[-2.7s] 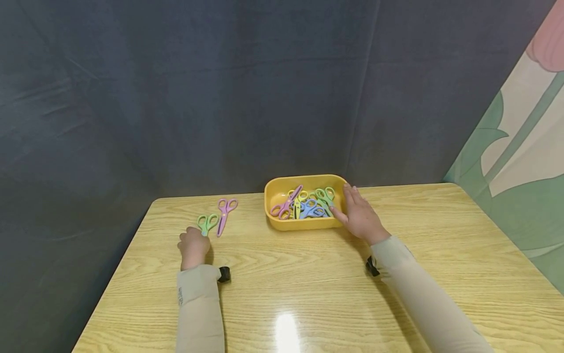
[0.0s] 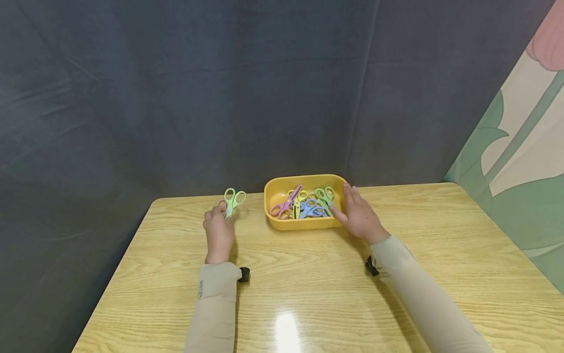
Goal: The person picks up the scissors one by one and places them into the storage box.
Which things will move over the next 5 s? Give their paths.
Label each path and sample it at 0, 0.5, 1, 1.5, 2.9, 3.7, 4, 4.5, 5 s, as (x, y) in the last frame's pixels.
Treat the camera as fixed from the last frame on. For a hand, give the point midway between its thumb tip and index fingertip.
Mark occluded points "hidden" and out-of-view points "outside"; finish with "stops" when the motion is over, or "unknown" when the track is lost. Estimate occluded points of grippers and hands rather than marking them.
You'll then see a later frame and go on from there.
light green scissors: (232, 203) (241, 200) (250, 198) (255, 196) (280, 186) (286, 186) (288, 188) (287, 193) (288, 197)
left hand: (234, 213) (244, 209) (252, 208) (258, 206) (282, 193) (288, 192) (288, 195) (289, 199) (290, 201)

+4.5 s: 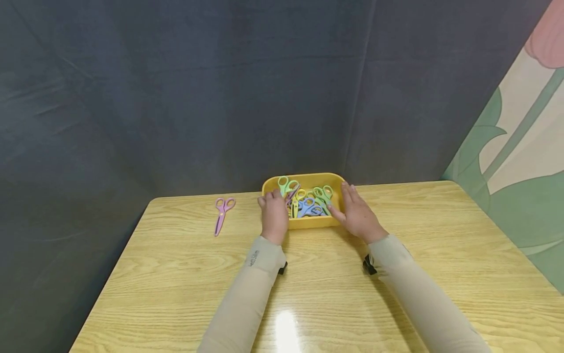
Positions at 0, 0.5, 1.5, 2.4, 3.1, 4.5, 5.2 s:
left hand: (287, 198) (287, 200) (288, 202) (289, 201) (290, 201) (270, 199) (242, 202)

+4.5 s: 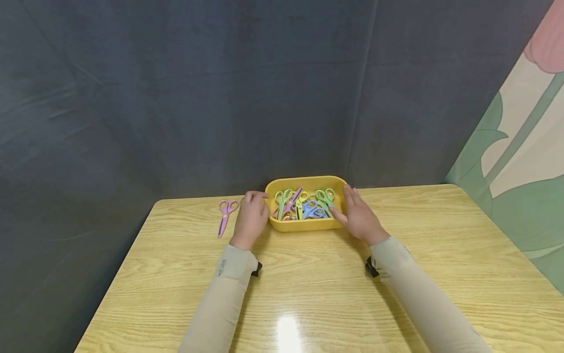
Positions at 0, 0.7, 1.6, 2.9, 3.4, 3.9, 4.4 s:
left hand: (273, 200) (246, 204) (233, 218) (231, 219) (232, 221) stops

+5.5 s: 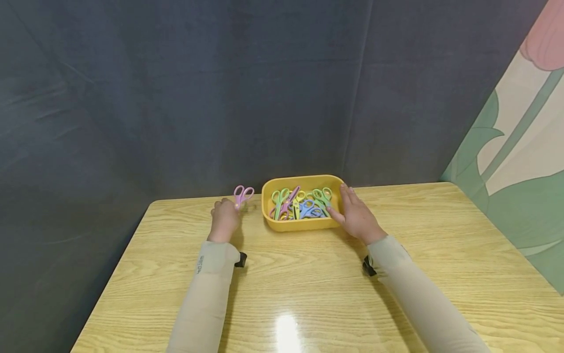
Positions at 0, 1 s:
pink and purple scissors: (240, 201) (264, 188)
left hand: (241, 211) (263, 196)

